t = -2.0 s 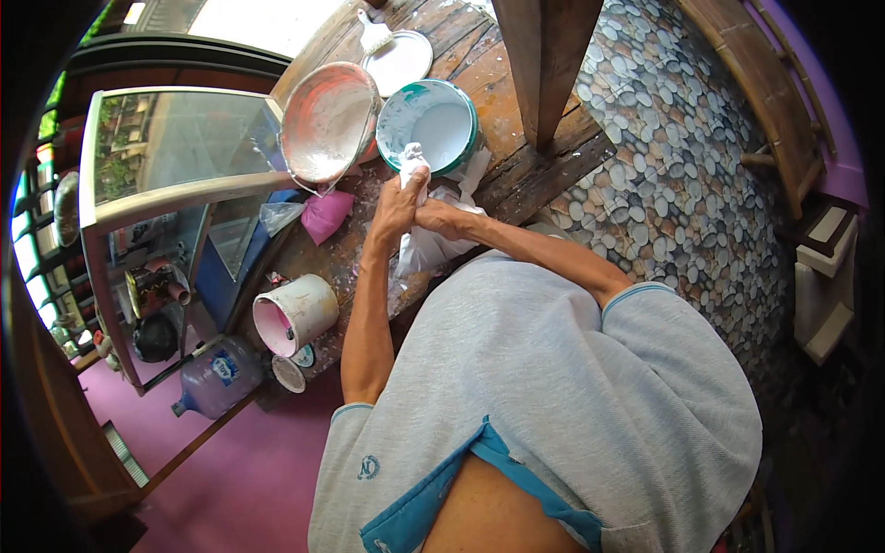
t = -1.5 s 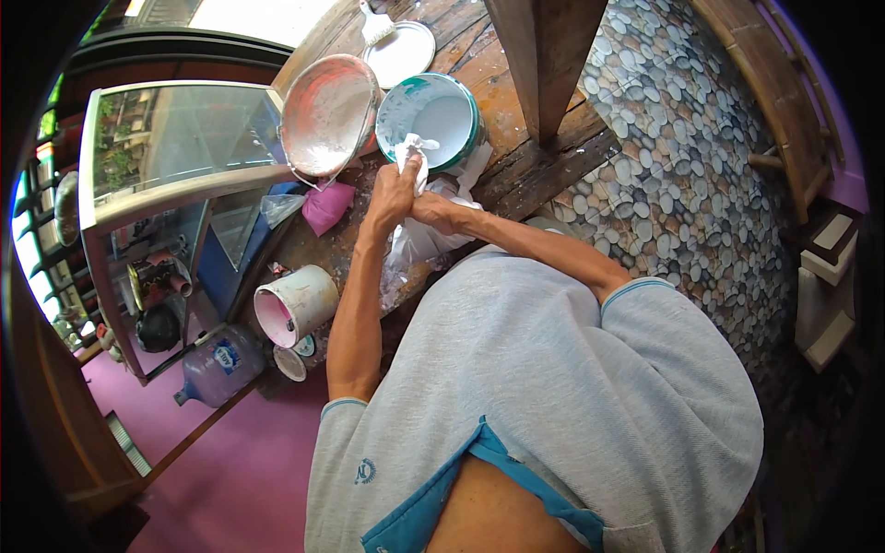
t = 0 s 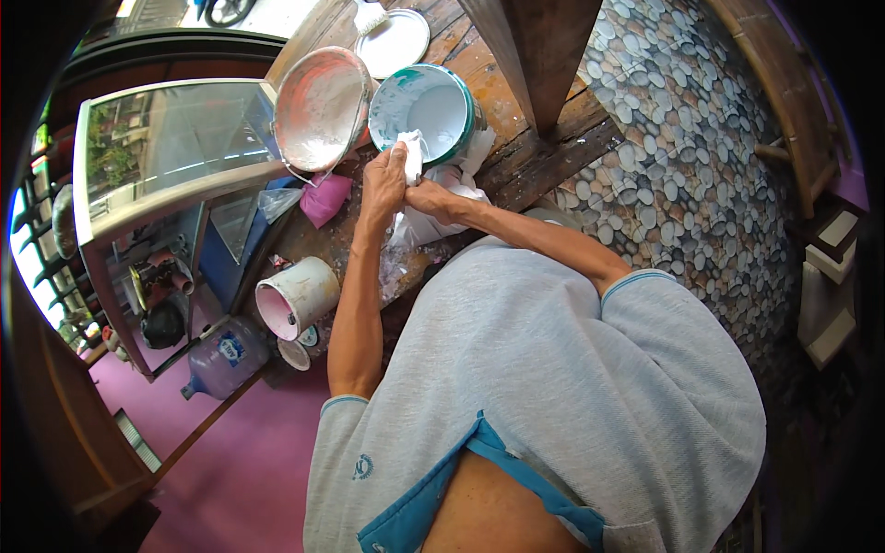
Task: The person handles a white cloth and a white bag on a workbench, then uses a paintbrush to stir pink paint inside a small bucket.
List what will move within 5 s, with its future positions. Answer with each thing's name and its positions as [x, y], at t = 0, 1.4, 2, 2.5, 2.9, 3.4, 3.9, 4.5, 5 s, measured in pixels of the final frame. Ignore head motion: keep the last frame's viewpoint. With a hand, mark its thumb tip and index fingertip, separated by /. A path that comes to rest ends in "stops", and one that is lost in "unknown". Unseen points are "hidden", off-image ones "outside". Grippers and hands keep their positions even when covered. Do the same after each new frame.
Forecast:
left hand: [405, 146]/[413, 160] [422, 146]/[409, 149] [415, 144]/[412, 142] [407, 142]/[406, 147] [413, 146]/[414, 158] [414, 152]/[406, 157] [416, 151]/[407, 152] [421, 148]/[408, 151] [404, 161]/[402, 165]
right hand: [394, 197]/[388, 194] [394, 183]/[391, 186] [393, 182]/[389, 182] [391, 182]/[387, 185] [393, 186]/[386, 190] [393, 185]/[385, 182] [395, 184]/[386, 176] [396, 182]/[387, 171] [392, 184]/[387, 184]

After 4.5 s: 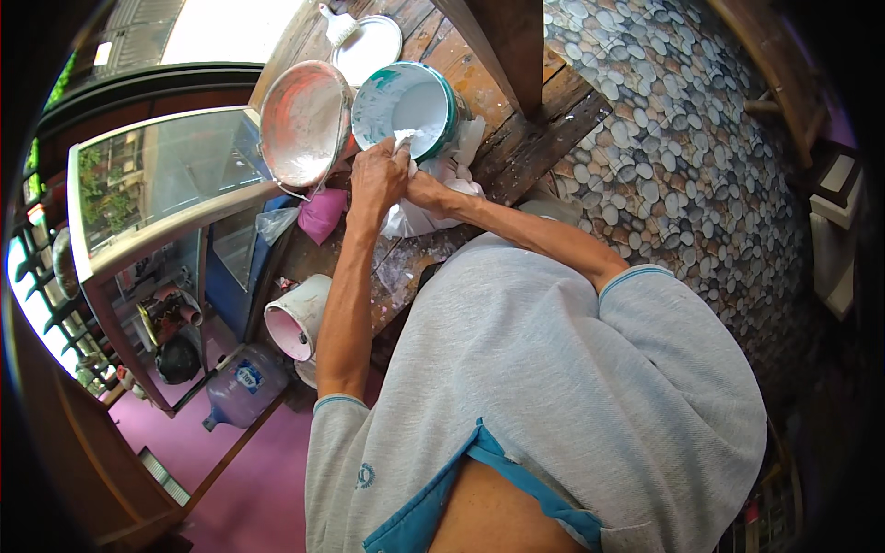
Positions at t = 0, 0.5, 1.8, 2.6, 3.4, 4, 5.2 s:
left hand: [408, 146]/[396, 151] [393, 161]/[392, 166] [406, 150]/[391, 151] [405, 149]/[396, 149] [405, 147]/[399, 150] [406, 157]/[404, 153] [388, 172]/[386, 167]
right hand: [388, 183]/[378, 175] [385, 187]/[381, 188] [389, 187]/[378, 177] [388, 188]/[378, 171] [388, 192]/[376, 174] [390, 205]/[378, 190] [403, 205]/[399, 197]

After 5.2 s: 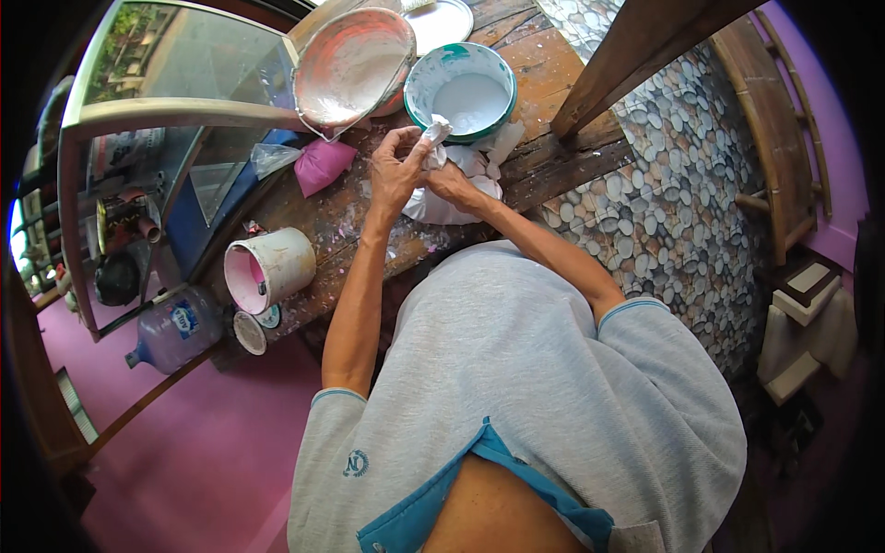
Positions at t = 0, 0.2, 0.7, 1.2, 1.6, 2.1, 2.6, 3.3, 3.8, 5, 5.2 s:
white plastic bag: [440, 198] [441, 199] [450, 180] [448, 192] [426, 212] [397, 204] [398, 190] stops
dark-handled paintbrush: [260, 286] [260, 286] [260, 286] [260, 286] [260, 286] [260, 286] [260, 286] [246, 285] [236, 298] [242, 287] [241, 286]
left hand: [427, 139]/[423, 134] [433, 147]/[424, 136] [413, 166]/[415, 156] [406, 183]/[406, 176] [371, 179]/[370, 171] [340, 177]/[339, 171] [302, 255]/[282, 253] [232, 288]/[235, 287] [221, 302]/[226, 300] [232, 276]/[239, 274] [225, 275]/[232, 273]
right hand: [418, 180]/[413, 172] [418, 182]/[416, 173] [427, 203]/[435, 189] [435, 203]/[433, 190] [404, 192]/[399, 183] [368, 192]/[370, 183] [408, 199]/[413, 172] [448, 242]/[449, 232] [458, 241]/[459, 233] [396, 279]/[400, 269] [397, 279]/[401, 270]

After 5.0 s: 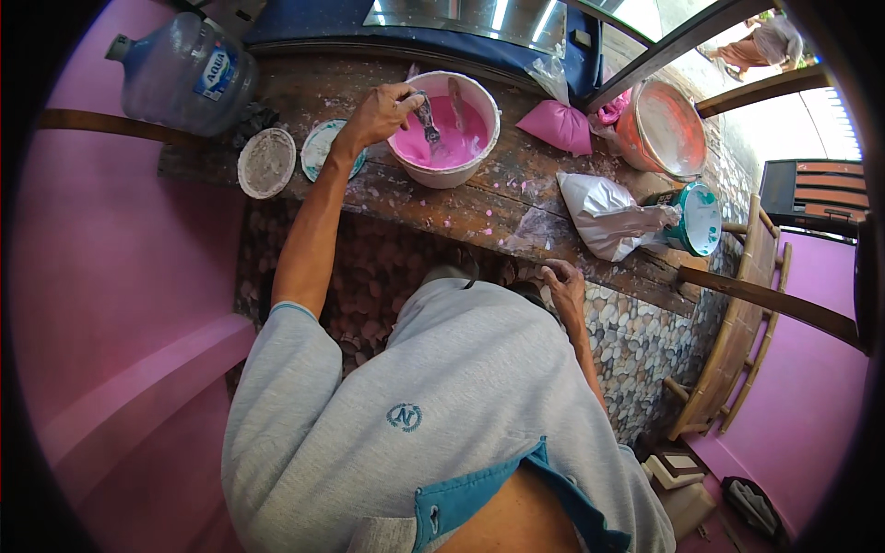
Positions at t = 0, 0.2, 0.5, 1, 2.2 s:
dark-handled paintbrush: [426, 122] [433, 119] [419, 106] [443, 106] [469, 105]
left hand: [424, 99]/[418, 104] [420, 88]/[413, 94] [420, 90]/[408, 94] [432, 90]/[429, 87] [445, 79]/[440, 69]
right hand: [545, 269]/[547, 263] [547, 270]/[549, 265] [551, 272]/[553, 267] [545, 272]/[548, 266] [584, 297]/[574, 303]

